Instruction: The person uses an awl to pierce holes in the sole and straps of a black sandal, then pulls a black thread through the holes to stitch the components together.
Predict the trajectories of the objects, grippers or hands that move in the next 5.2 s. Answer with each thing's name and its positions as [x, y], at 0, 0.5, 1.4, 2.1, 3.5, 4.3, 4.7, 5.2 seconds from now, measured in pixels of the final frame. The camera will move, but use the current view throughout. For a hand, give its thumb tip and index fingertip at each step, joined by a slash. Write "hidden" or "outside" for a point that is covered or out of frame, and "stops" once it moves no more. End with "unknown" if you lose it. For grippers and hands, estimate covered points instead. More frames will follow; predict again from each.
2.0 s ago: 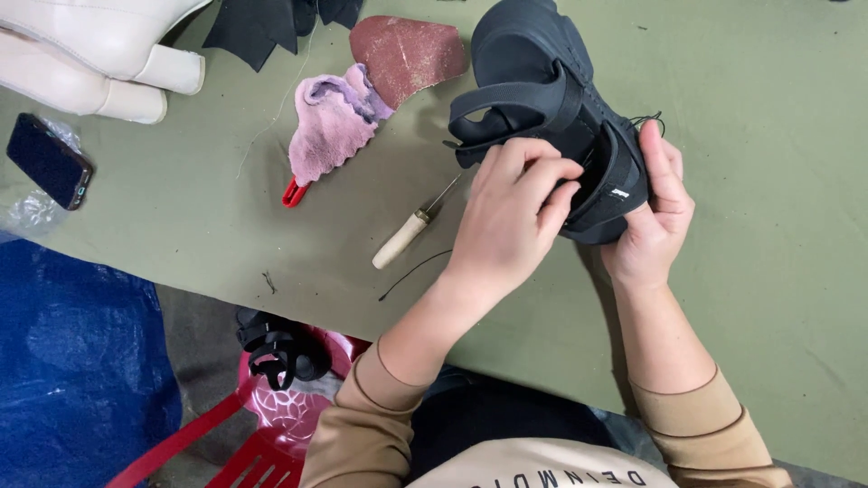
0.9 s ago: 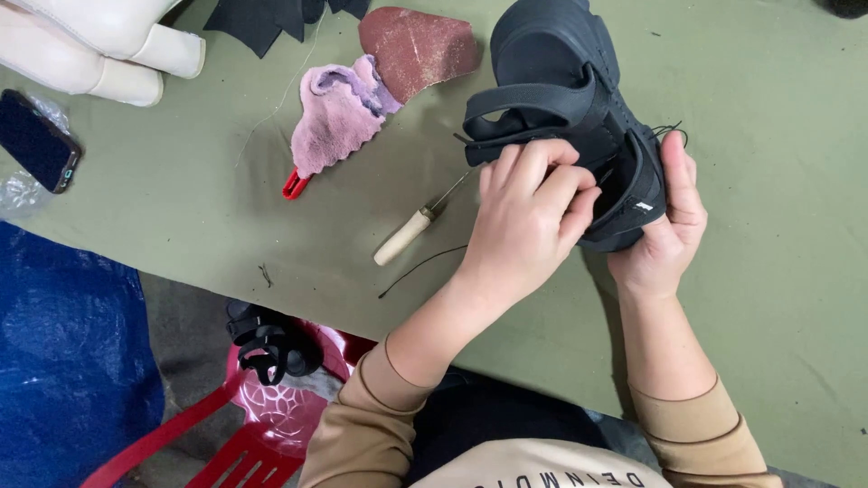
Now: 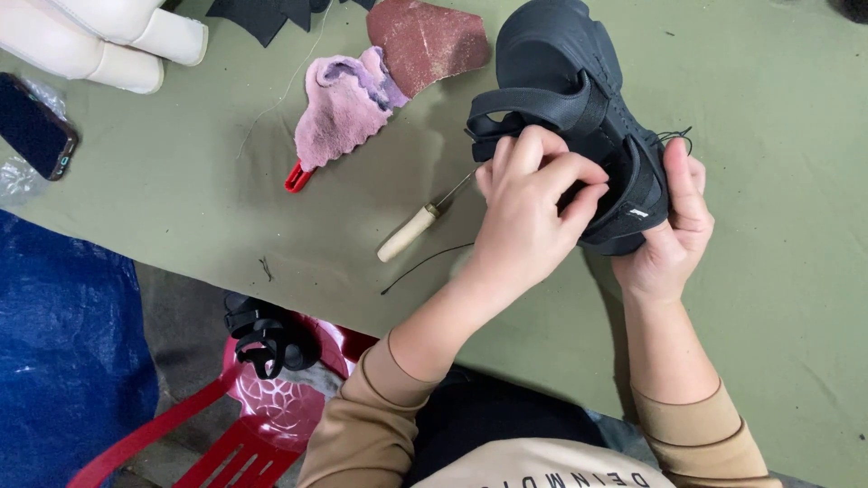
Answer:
black sandal: [580, 119] [584, 124] [581, 123] [578, 123] [582, 127] [598, 124] [586, 175] [589, 189]
black thread: [431, 256] [420, 265] [431, 255] [425, 258] [428, 258] [473, 197] [667, 190] [667, 230]
left hand: [598, 187]/[599, 187] [577, 173]/[579, 176] [602, 182]/[597, 177] [575, 202]/[575, 205] [579, 163]/[563, 189] [346, 240]/[356, 247] [587, 52]/[584, 22] [617, 76]/[591, 100]
right hand: [636, 196]/[677, 146] [640, 191]/[682, 143] [640, 197]/[678, 147] [634, 196]/[672, 146] [637, 202]/[678, 156] [642, 185]/[701, 140] [608, 241]/[734, 190] [657, 249]/[683, 217]

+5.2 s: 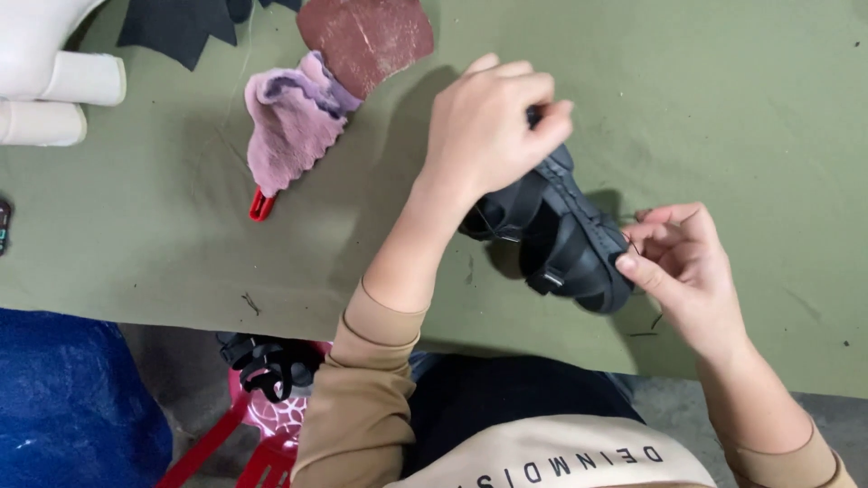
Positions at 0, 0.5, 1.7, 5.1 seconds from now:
black sandal: [549, 210] [555, 264] [567, 341] [559, 293]
black thread: [632, 241] [633, 262] [643, 286] [694, 357]
left hand: [558, 104]/[536, 128] [600, 148]/[570, 159] [575, 232]/[591, 222] [576, 274]/[589, 279]
right hand: [625, 262]/[646, 224] [624, 294]/[629, 315] [633, 334]/[622, 343] unknown

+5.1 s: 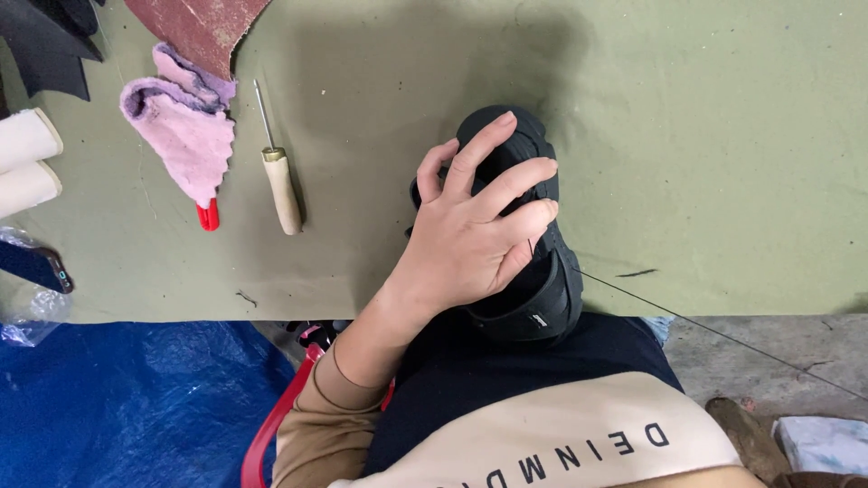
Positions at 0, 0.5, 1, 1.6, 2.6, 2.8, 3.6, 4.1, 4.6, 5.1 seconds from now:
black sandal: [526, 237] [531, 235] [502, 200] [502, 200] [477, 192] [469, 192] [465, 204] [532, 107] [536, 116] [535, 108]
black thread: [692, 321] [692, 306] [660, 202] [626, 198] [568, 216] [560, 208] [526, 236] [689, 101] [694, 221] [721, 206]
left hand: [521, 221]/[545, 222] [528, 209]/[550, 216] [392, 342]/[440, 356] [356, 256]/[380, 279] [432, 256]/[438, 250] [439, 255]/[439, 239] [427, 256]/[449, 250] [500, 190]/[519, 141] stops

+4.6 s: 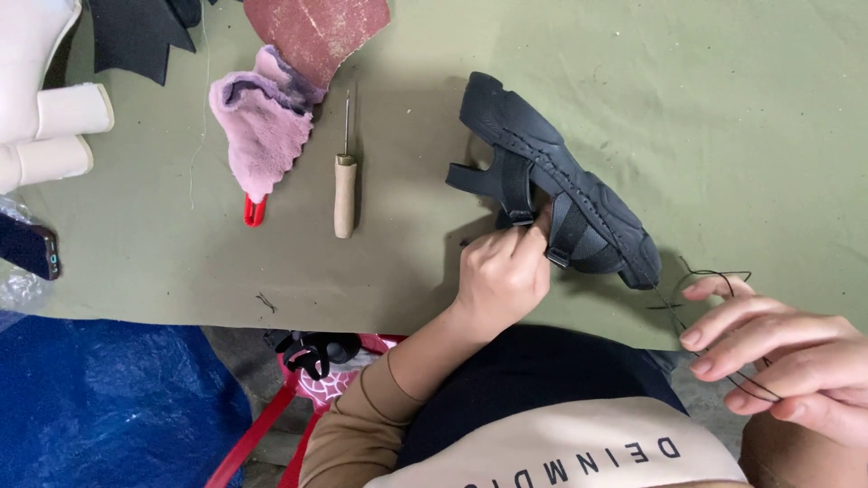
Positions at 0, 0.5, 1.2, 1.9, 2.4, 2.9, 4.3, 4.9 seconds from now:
black sandal: [556, 183] [556, 177] [567, 174] [564, 170] [572, 170] [566, 162] [618, 137] [600, 159]
black thread: [692, 281] [716, 271] [778, 266] [690, 285] [685, 278] [675, 262] [495, 216] [758, 218]
left hand: [523, 241]/[549, 211] [523, 239]/[549, 206] [530, 236]/[560, 197] [529, 236]/[558, 194] [530, 236]/[562, 197] [467, 254]/[501, 244] [411, 273]/[431, 228] [604, 179]/[563, 162]
right hand: [784, 403]/[733, 416] [784, 369]/[733, 377] [837, 345]/[780, 341] [684, 310]/[677, 273] [626, 292]/[669, 266] [620, 288]/[652, 250] [735, 233]/[791, 155] [624, 260]/[666, 182]

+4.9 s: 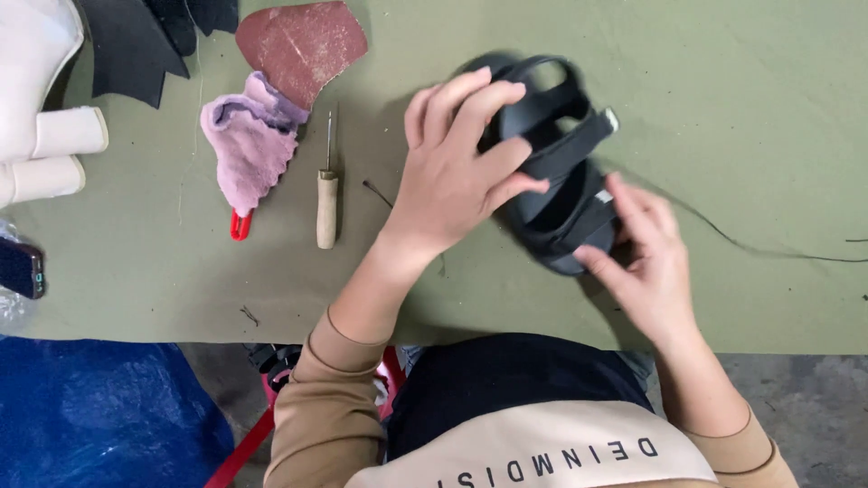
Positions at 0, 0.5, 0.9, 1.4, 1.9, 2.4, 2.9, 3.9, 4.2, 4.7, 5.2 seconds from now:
black sandal: [553, 165] [539, 178] [522, 179] [532, 173] [528, 180] [533, 172] [514, 182] [517, 185] [518, 184] stops
wooden-handled awl: [327, 184] [327, 184] [327, 184] [339, 190] [342, 201] [351, 240] [491, 266] [520, 236] stops
left hand: [546, 174]/[512, 161] [547, 143]/[529, 115] [422, 232]/[385, 177] [344, 243]/[321, 208] [356, 218]/[308, 173] [364, 260]/[329, 201] [452, 272]/[468, 226] [470, 237]/[486, 207] [468, 234]/[486, 206] [477, 231]/[485, 207] [486, 218]/[474, 212]
right hand: [578, 253]/[608, 182] [576, 243]/[600, 198] [590, 231]/[603, 201] [590, 218]/[601, 196] [583, 212]/[606, 195] [592, 202]/[598, 198] [579, 204]/[583, 198] [573, 199]/[584, 195] [570, 198]/[584, 195] [577, 207]/[585, 194] [574, 198]/[586, 192]

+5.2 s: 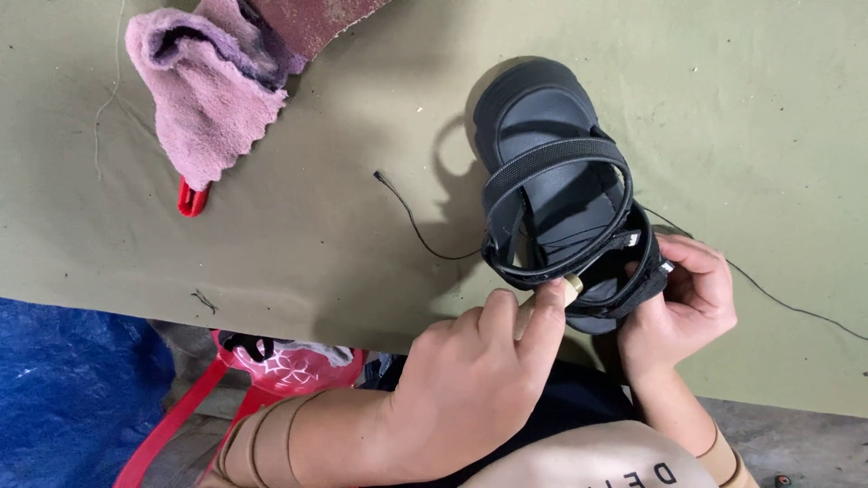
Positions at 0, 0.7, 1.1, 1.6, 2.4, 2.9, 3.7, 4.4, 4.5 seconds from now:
wooden-handled awl: [571, 285] [572, 285] [580, 285] [600, 278] [590, 278] [590, 276] [596, 273] stops
left hand: [559, 301]/[544, 291] [550, 307]/[551, 282] [548, 308]/[554, 285] [551, 326]/[590, 274] [546, 330]/[582, 277] [544, 327]/[581, 275] [560, 327]/[593, 277] stops
right hand: [638, 251]/[656, 249] [643, 244]/[662, 245] [648, 243]/[661, 243] [612, 339]/[670, 241] [622, 302]/[669, 232] [618, 304]/[665, 233] stops

